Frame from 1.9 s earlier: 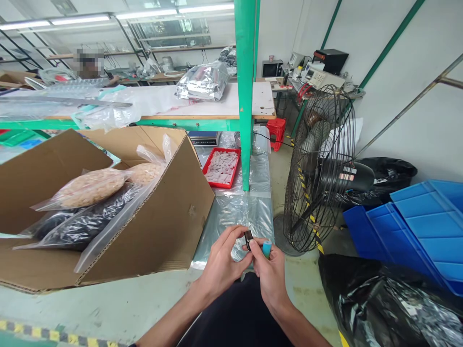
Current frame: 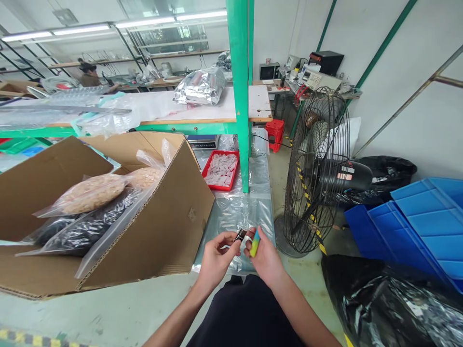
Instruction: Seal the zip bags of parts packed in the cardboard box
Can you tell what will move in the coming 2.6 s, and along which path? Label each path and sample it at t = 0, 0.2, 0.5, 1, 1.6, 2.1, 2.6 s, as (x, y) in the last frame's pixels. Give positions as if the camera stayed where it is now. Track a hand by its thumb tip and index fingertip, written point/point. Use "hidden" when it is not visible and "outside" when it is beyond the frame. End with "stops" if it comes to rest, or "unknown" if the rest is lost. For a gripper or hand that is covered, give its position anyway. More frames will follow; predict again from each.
yellow-green and blue tube casing: (255, 243) (256, 236) (254, 238) (248, 247) (243, 258) (246, 239) (242, 243)
small black insert part: (241, 235) (245, 247) (245, 249) (244, 258) (241, 273) (239, 252) (233, 251)
left hand: (241, 241)/(240, 240) (245, 253)/(243, 245) (245, 254)/(243, 247) (248, 265)/(246, 239) (241, 288)/(242, 235) (241, 249)/(238, 263) (235, 248)/(232, 262)
right hand: (258, 224)/(253, 231) (260, 222)/(259, 229) (259, 222)/(258, 230) (251, 226)/(249, 235) (244, 234)/(238, 244) (255, 222)/(250, 228) (253, 227)/(247, 234)

